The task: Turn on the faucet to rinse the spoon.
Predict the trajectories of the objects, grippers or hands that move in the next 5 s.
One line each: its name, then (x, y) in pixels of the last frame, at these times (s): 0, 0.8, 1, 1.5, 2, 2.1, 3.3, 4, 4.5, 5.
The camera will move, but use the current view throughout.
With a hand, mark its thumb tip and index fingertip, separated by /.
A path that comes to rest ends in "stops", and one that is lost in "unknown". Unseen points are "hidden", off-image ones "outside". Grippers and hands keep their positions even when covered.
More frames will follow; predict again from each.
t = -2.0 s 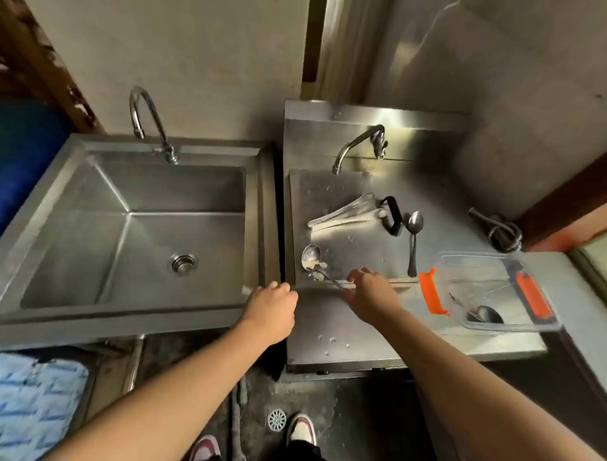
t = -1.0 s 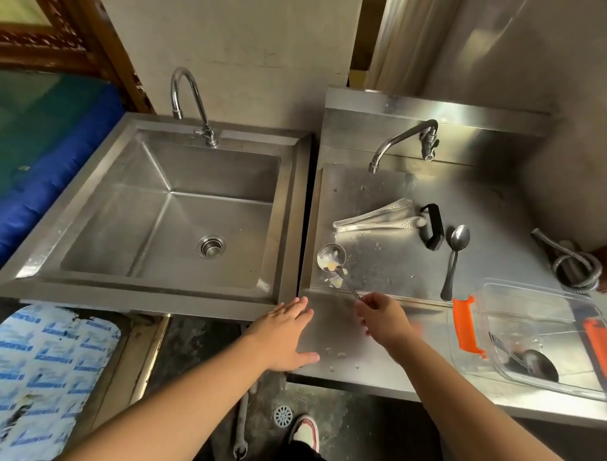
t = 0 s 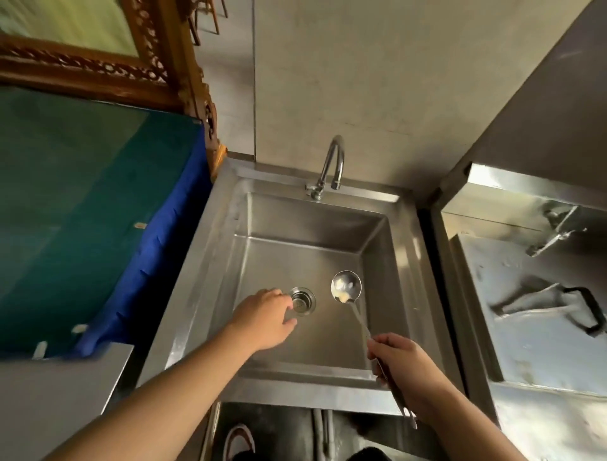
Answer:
round-bowled steel ladle spoon: (367, 335) (358, 261) (349, 257) (337, 251) (337, 245) (338, 245) (336, 242) (326, 240) stops
left hand: (297, 318)/(291, 306) (307, 203)/(304, 198) (310, 201)/(308, 186) (305, 194)/(310, 185) (303, 191)/(306, 189) (302, 191)/(306, 190) (310, 187)/(309, 180) (329, 215)/(321, 223) (327, 224)/(326, 227) (318, 212)/(322, 223)
right hand: (369, 348)/(368, 359) (357, 265)/(355, 270) (348, 259)/(345, 265) (335, 253)/(332, 259) (335, 248)/(332, 253) (335, 247)/(332, 252) (334, 243)/(330, 249) (324, 243)/(320, 248) (325, 243)/(323, 247) (327, 241)/(325, 245)

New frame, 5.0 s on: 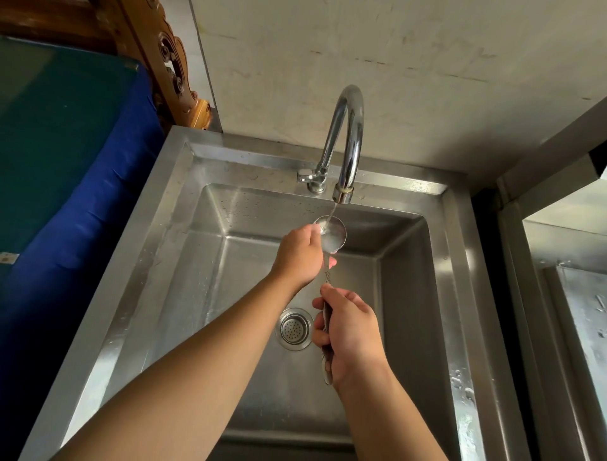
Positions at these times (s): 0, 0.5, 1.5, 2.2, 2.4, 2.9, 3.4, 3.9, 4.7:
left hand: (313, 224)/(320, 244) (320, 210)/(324, 248) (318, 216)/(317, 252) (318, 230)/(319, 244) (318, 217)/(321, 250) (318, 229)/(333, 233) (303, 217)/(338, 227) (351, 249)/(341, 226) (324, 214)/(336, 231)
right hand: (323, 290)/(319, 301) (319, 290)/(319, 301) (317, 295)/(319, 308) (320, 287)/(324, 296) (321, 287)/(325, 299) (336, 285)/(322, 299) (335, 288)/(326, 299) (331, 286)/(321, 293) (322, 293)/(311, 305)

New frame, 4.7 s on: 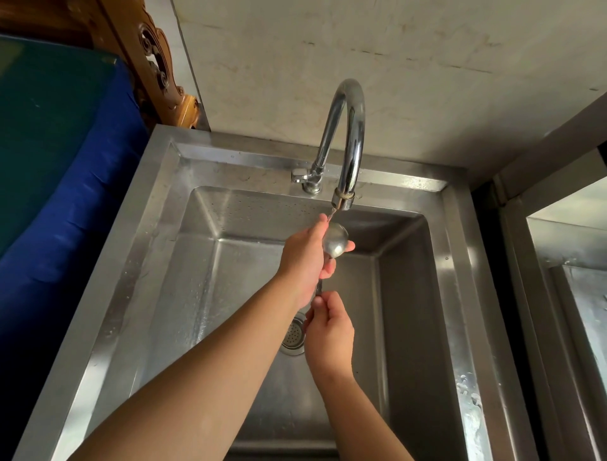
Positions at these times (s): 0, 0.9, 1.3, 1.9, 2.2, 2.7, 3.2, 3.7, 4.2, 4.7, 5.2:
round-bowled steel ladle spoon: (320, 288) (314, 286) (317, 286) (316, 286) (316, 284) (323, 284) (326, 284) (348, 281) (332, 279) (324, 289) (334, 279)
left hand: (321, 217)/(334, 235) (332, 245)/(335, 235) (313, 215)/(327, 232) (326, 257)/(337, 254) (324, 245)/(337, 247) (344, 236)/(333, 249) (313, 212)/(334, 234) (342, 236)/(339, 221) (349, 231)/(320, 217) (327, 209)/(320, 222) (325, 212)/(329, 221)
right hand: (321, 301)/(310, 314) (317, 291)/(304, 307) (316, 296)/(302, 302) (316, 294)/(304, 309) (316, 295)/(305, 306) (333, 296)/(324, 309) (326, 299)/(321, 315) (347, 298)/(341, 313) (339, 293)/(328, 303) (323, 304)/(316, 320) (335, 289)/(328, 300)

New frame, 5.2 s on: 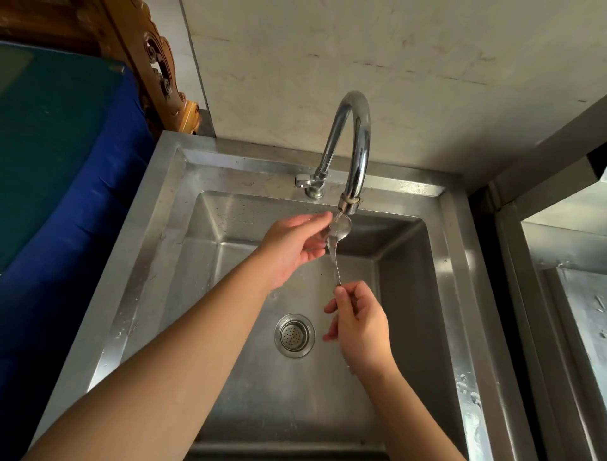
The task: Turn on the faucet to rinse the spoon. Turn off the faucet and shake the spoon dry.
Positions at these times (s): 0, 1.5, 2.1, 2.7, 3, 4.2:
round-bowled steel ladle spoon: (339, 280) (342, 303) (348, 312) (351, 323) (347, 321) (295, 373)
left hand: (329, 216)/(333, 224) (313, 238)/(325, 223) (301, 232)/(306, 178) (310, 245)/(303, 185) (307, 250)/(302, 196) (234, 432)/(243, 424)
right hand: (339, 290)/(333, 301) (335, 306)/(338, 314) (342, 314)/(344, 325) (342, 321)/(346, 336) (338, 319)/(342, 334) (391, 332)/(402, 291)

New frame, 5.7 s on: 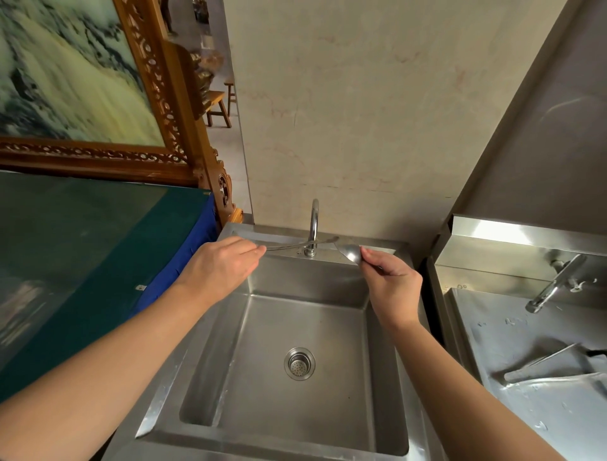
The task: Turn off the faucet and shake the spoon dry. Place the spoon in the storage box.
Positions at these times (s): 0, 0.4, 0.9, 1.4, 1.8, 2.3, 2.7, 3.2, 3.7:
round-bowled steel ladle spoon: (300, 246) (298, 248) (298, 296) (396, 345) outside outside outside outside outside
left hand: (250, 254)/(259, 249) (253, 253)/(256, 243) (237, 268)/(247, 266) (333, 295)/(355, 308) (575, 419)/(606, 439) outside outside outside outside
right hand: (361, 261)/(362, 250) (360, 263)/(360, 254) (362, 319)/(366, 318) (479, 396)/(479, 389) outside outside outside outside outside

